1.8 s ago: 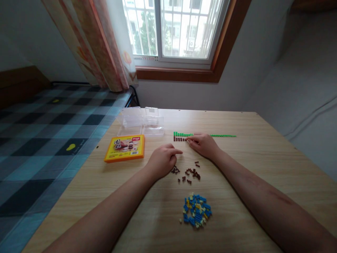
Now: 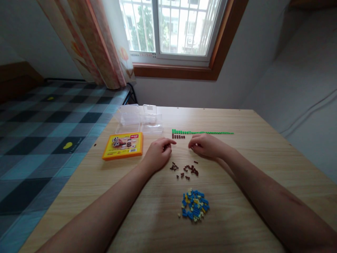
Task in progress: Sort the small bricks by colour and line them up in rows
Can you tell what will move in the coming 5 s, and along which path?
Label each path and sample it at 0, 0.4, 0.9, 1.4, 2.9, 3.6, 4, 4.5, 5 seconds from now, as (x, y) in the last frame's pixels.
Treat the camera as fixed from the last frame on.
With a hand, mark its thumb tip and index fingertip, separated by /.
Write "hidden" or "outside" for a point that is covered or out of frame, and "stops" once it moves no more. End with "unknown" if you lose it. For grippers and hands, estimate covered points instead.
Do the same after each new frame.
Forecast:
thin brown brick: (196, 162) (196, 162) (196, 162) (196, 162) (194, 149) hidden hidden (191, 156) (191, 156)
thin brown brick: hidden hidden hidden hidden hidden (192, 166) (193, 166) (194, 148) (195, 148)
left hand: (169, 147)/(177, 145) (169, 146)/(176, 145) (169, 148)/(176, 148) (174, 155)/(178, 156) (175, 152)/(177, 153) (175, 152)/(177, 154) (175, 152)/(177, 154) (175, 152)/(177, 154) (175, 157)/(177, 155)
right hand: (195, 147)/(190, 151) (196, 147)/(192, 151) (194, 147)/(191, 149) (197, 163)/(200, 161) (196, 148)/(198, 150) (196, 164)/(200, 164) (194, 167)/(200, 165) (194, 152)/(199, 154) (208, 159)/(215, 159)

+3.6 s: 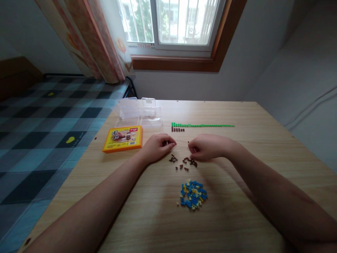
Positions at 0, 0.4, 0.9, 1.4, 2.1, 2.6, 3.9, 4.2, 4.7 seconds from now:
thin brown brick: (191, 158) (191, 159) (193, 141) (194, 141) (194, 141) (194, 141) (193, 141) (191, 140) (187, 133)
left hand: (174, 145)/(175, 146) (174, 145)/(176, 147) (174, 145)/(176, 146) (173, 150)/(176, 148) (170, 157)/(175, 153) (172, 154)/(175, 152) (170, 146)/(174, 147) stops
right hand: (194, 157)/(198, 156) (192, 159)/(198, 157) (193, 144)/(198, 147) (206, 151)/(214, 152) (196, 156)/(208, 155) (195, 153)/(207, 155) (196, 142)/(193, 141) (194, 141)/(191, 141) (188, 134)/(187, 134)

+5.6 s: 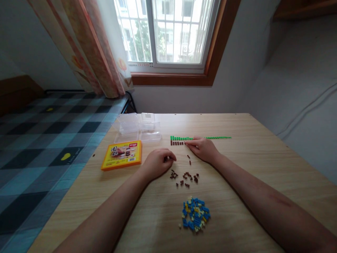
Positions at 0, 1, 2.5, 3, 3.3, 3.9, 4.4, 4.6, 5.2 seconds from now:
thin brown brick: (188, 157) (188, 157) (188, 144) stops
right hand: (188, 145)/(184, 144) (187, 145)/(184, 144) (191, 146)/(187, 145) (190, 144)/(186, 143) (190, 144)/(186, 143) (189, 145)/(186, 144) (191, 156)/(191, 158) (192, 163)/(193, 162) (193, 164)/(189, 166)

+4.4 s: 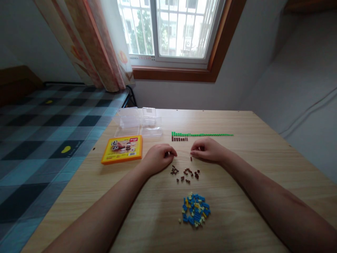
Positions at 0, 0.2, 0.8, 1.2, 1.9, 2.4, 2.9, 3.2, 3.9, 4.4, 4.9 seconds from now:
thin brown brick: (191, 159) (191, 159) (190, 159) (193, 151) (194, 152) (194, 152) (193, 146) (192, 144) (190, 139) stops
right hand: (191, 153)/(192, 154) (193, 160)/(194, 158) (193, 160)/(190, 162) (195, 153)/(193, 155) (197, 151)/(194, 152) (197, 151)/(194, 153) (197, 147)/(194, 149) (195, 144)/(191, 146) (193, 140)/(189, 139) (193, 140)/(189, 139) (192, 142)/(188, 142)

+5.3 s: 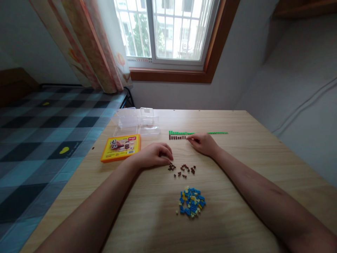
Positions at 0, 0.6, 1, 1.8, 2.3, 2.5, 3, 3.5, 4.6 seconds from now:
small brown brick: hidden hidden (193, 171) (194, 172) (194, 173) (193, 173) (192, 160) (189, 156) (189, 156)
small brown brick: hidden (173, 164) (175, 158) (175, 157) (175, 157) (175, 157) (175, 157) (178, 156) (179, 159)
left hand: (170, 163)/(173, 162) (171, 161)/(173, 163) (173, 157)/(174, 159) (173, 156)/(174, 158) (172, 156)/(174, 158) (172, 156)/(174, 158) (173, 156)/(174, 158) (176, 157)/(176, 158) (171, 164)/(174, 163)
right hand: (190, 140)/(186, 140) (190, 142)/(186, 140) (193, 158)/(190, 157) (198, 171)/(194, 175) (196, 174)/(194, 174) (194, 175)/(193, 175) (192, 161)/(191, 162) (197, 153)/(191, 155) (199, 157)/(192, 159)

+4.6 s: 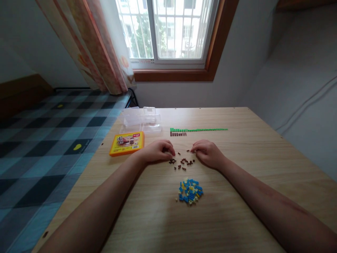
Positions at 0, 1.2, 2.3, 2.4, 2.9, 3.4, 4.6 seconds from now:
tiny brown brick: (194, 161) (192, 161) (192, 146) stops
tiny brown brick: (173, 159) (172, 158) (176, 147) (175, 147) (173, 147) (181, 146) (182, 146)
left hand: (172, 158)/(174, 157) (172, 157)/(173, 158) (175, 147)/(176, 149) (175, 147)/(175, 148) (172, 144)/(173, 146) (174, 149)/(181, 146) (172, 153)/(173, 151)
right hand: (198, 152)/(191, 154) (195, 162)/(192, 162) (195, 152)/(191, 152) (194, 159)/(191, 161) (193, 165)/(191, 167) (195, 168)/(192, 170) (198, 149)/(194, 147)

